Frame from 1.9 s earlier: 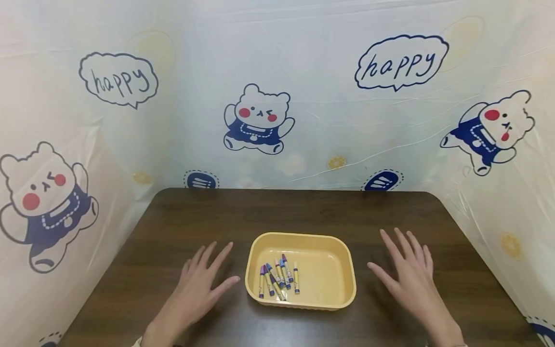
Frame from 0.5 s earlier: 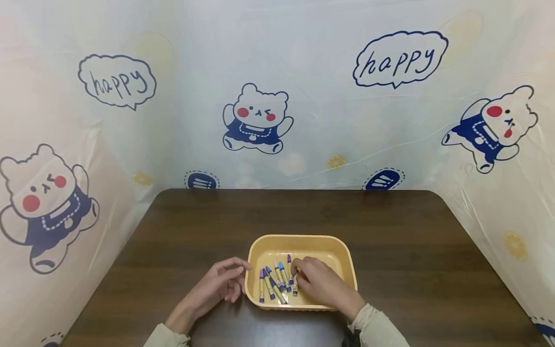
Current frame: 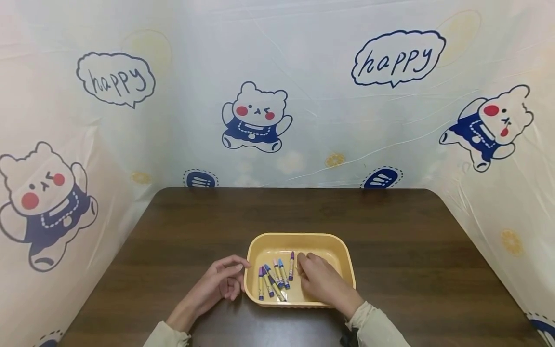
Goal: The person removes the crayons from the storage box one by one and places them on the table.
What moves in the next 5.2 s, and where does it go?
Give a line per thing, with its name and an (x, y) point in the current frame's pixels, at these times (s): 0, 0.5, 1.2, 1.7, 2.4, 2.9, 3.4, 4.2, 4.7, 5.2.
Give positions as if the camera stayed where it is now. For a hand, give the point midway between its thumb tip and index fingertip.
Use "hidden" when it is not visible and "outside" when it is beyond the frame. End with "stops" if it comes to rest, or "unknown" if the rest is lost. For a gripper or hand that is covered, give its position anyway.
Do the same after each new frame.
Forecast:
cream crayon: hidden hidden (319, 251) (342, 238) (366, 254) (366, 266) stops
right hand: (296, 275) (302, 269) (315, 258) (334, 243) (358, 254) (359, 263) (360, 262) (350, 251) (307, 246) (281, 255)

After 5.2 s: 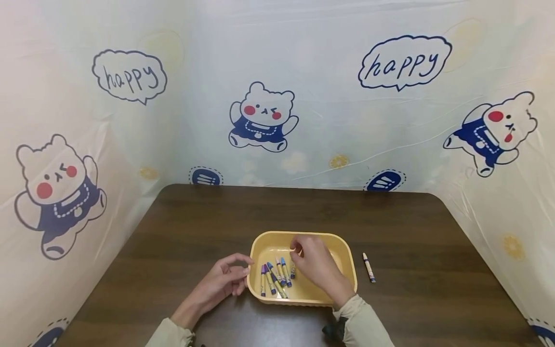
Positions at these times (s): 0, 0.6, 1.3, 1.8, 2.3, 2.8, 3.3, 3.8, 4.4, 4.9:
purple crayon: (293, 267) (288, 260) (289, 262) (289, 258) (310, 252) (358, 246) (376, 259) (373, 265) stops
right hand: (285, 252) (286, 268) (287, 271) (286, 263) (305, 254) (353, 249) (372, 260) (366, 266) (364, 266) (363, 258)

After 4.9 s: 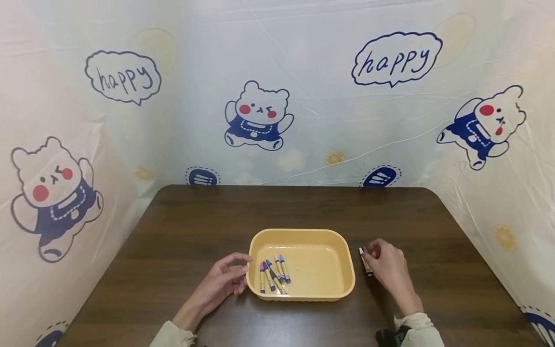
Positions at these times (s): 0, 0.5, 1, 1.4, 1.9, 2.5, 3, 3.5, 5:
light blue crayon: (284, 269) (284, 269) (284, 269) (285, 266) (285, 263) (285, 260) hidden hidden (309, 251)
right hand: (359, 253) (327, 234) (278, 249) (269, 273) (271, 269) (282, 262) (283, 272) (286, 270) (307, 258)

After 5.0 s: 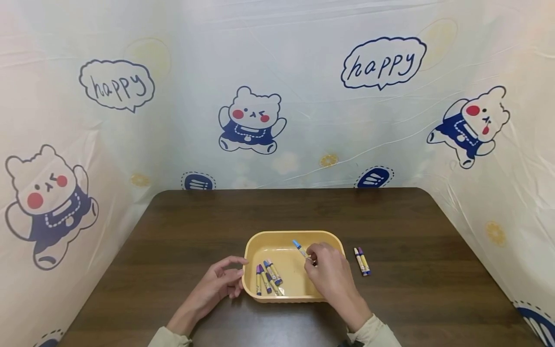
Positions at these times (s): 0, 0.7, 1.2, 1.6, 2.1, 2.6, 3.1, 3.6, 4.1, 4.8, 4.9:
light blue crayon: (303, 252) (342, 245) (368, 246) (367, 258) stops
right hand: (301, 258) (339, 253) (365, 254) (364, 265) (362, 265) (362, 264) (365, 259) (339, 253) (288, 251) (267, 274) (266, 275)

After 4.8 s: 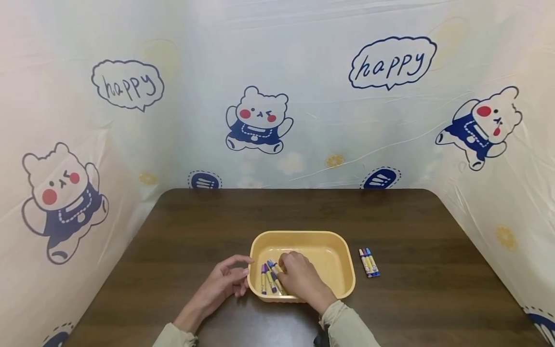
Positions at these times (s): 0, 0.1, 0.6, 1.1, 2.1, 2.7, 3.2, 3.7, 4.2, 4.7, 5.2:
pale pink crayon: (276, 271) (276, 270) (277, 271) (277, 272) (288, 254) (310, 256) (354, 245) (378, 252) (375, 260) stops
right hand: (272, 273) (271, 274) (270, 275) (271, 275) (281, 258) (303, 259) (346, 248) (371, 255) (370, 262) stops

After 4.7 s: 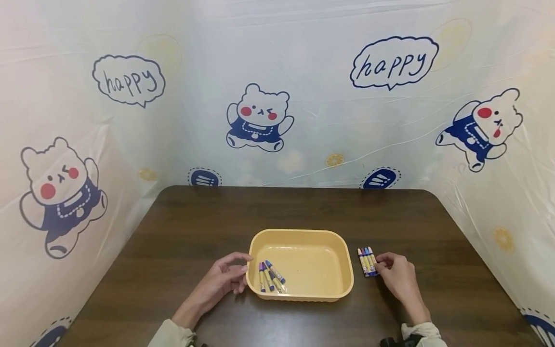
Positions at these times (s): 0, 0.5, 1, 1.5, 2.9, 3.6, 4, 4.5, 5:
right hand: (369, 264) (369, 265) (368, 265) (362, 254) (266, 265) (265, 272) (265, 274) (265, 275) (266, 267)

